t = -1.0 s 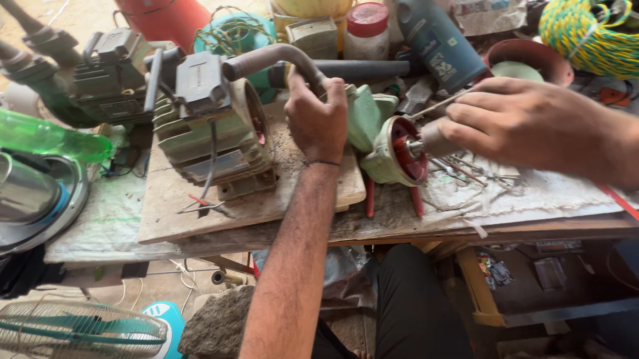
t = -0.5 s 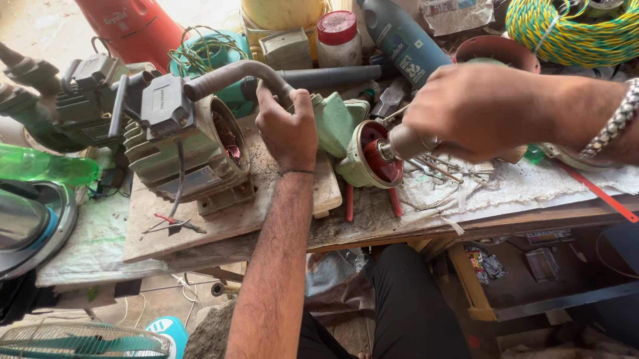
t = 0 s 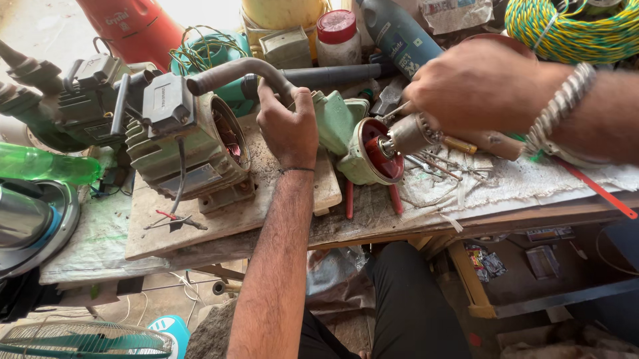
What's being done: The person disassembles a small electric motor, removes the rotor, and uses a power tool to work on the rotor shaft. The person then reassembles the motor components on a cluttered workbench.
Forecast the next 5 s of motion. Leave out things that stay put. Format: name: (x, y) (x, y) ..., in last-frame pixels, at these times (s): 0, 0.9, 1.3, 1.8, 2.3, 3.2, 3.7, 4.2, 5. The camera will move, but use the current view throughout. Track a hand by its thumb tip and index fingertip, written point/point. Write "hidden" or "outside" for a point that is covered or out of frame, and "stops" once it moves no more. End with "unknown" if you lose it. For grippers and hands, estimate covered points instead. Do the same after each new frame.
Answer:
cylindrical metal motor rotor with shaft: (409, 135) (411, 136) (403, 145) (418, 146) (413, 148) (413, 144) stops
left hand: (297, 89)/(277, 77) (303, 84)/(276, 72) (307, 80)/(295, 72) (335, 72)/(283, 57) (341, 78)/(280, 58) (338, 80)/(281, 59) (336, 80)/(281, 58) (335, 78)/(277, 59) (334, 79)/(283, 60)
right hand: (434, 112)/(431, 105) (426, 148)/(422, 127) (423, 133)/(406, 115) (444, 160)/(425, 124) (431, 153)/(416, 128) (427, 150)/(444, 129) (417, 148)/(413, 125) (420, 144)/(394, 132) (419, 145)/(401, 127)

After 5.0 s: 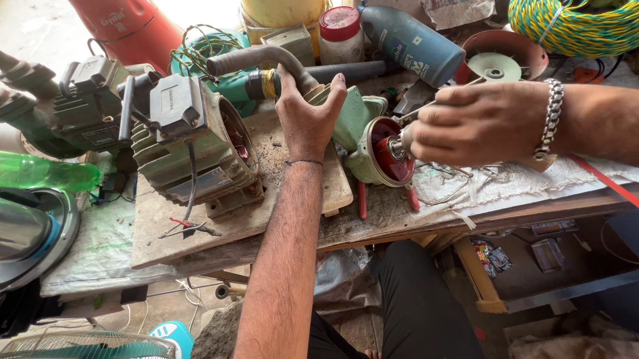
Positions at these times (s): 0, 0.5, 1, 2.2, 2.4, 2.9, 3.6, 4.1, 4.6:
right hand: (428, 142)/(410, 124) (435, 144)/(444, 118) (429, 145)/(427, 115) (428, 165)/(410, 138) (433, 141)/(435, 126) (435, 135)/(429, 122) (435, 131)/(444, 110) (432, 150)/(410, 123) (425, 150)/(405, 137)

